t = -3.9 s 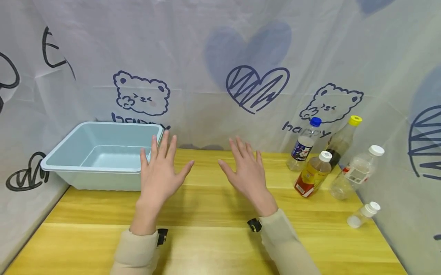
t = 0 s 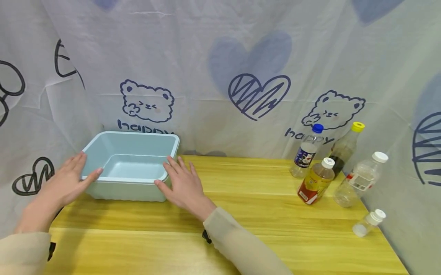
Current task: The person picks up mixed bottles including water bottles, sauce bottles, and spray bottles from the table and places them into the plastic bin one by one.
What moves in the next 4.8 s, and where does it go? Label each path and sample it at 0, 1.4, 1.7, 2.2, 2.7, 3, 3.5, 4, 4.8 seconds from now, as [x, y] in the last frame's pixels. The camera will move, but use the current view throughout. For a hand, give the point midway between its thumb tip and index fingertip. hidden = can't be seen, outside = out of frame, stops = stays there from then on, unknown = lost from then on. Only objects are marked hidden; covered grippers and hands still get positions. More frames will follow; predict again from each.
light blue plastic bin: [130, 165] [168, 175] [178, 177] [196, 184] [214, 190] [221, 193] stops
left hand: [97, 160] [136, 171] [148, 173] [166, 182] [180, 192] [187, 195] [190, 193] stops
right hand: [162, 169] [204, 181] [215, 183] [237, 189] [256, 196] [265, 198] [269, 198] [286, 191] [342, 189]

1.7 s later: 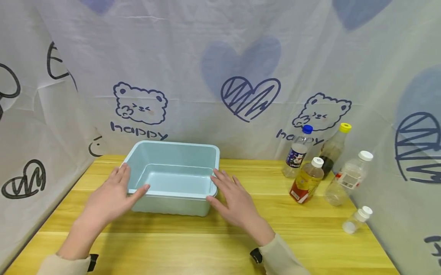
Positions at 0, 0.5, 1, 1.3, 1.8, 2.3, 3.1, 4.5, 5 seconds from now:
light blue plastic bin: [172, 177] [189, 184] [207, 190] [214, 193] stops
left hand: [141, 174] [159, 183] [173, 193] [181, 195] [183, 193] stops
right hand: [209, 183] [230, 189] [248, 195] [258, 197] [261, 198] [277, 190] [331, 186] [356, 203] [356, 203]

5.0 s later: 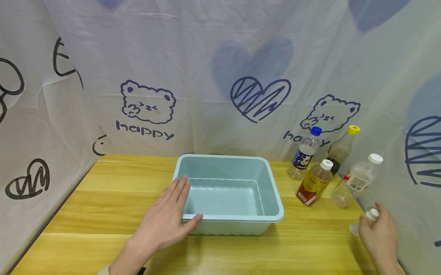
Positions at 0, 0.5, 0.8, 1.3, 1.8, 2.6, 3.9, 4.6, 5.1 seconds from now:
small clear bottle with white cap: [365, 221] [361, 220] [358, 216] [352, 204] [339, 192] [311, 170] [249, 156] [222, 158] [210, 170]
right hand: [364, 206] [361, 204] [358, 199] [350, 188] [337, 176] [310, 154] [243, 143] [213, 147] [202, 161]

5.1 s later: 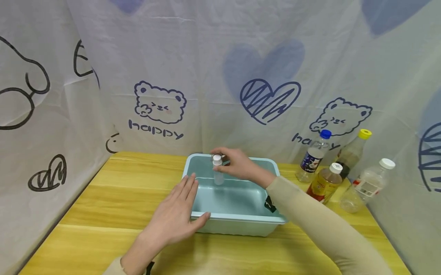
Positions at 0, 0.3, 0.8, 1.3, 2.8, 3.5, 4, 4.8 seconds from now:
small clear bottle with white cap: [218, 170] [211, 175] [204, 181] stops
right hand: [210, 161] [206, 166] [201, 172] [201, 171] [201, 158] [218, 142] [242, 140] [291, 150]

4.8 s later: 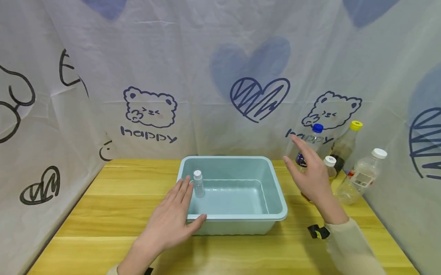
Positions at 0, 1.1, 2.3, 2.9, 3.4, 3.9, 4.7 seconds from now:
tea bottle with yellow and red label: [327, 171] [327, 171] [315, 181] [316, 180] [311, 171] [302, 164] [281, 159]
right hand: [283, 147] [323, 160] [319, 166] [319, 164] [316, 159] [310, 153] [299, 144]

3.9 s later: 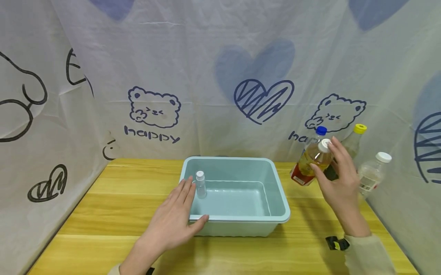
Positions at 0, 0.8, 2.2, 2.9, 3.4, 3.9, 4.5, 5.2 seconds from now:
tea bottle with yellow and red label: [310, 163] [297, 153] [249, 160] [232, 171] [230, 179] [224, 183] stops
right hand: [314, 155] [303, 145] [252, 147] [230, 157] [224, 164] [223, 167] [223, 169] [228, 168]

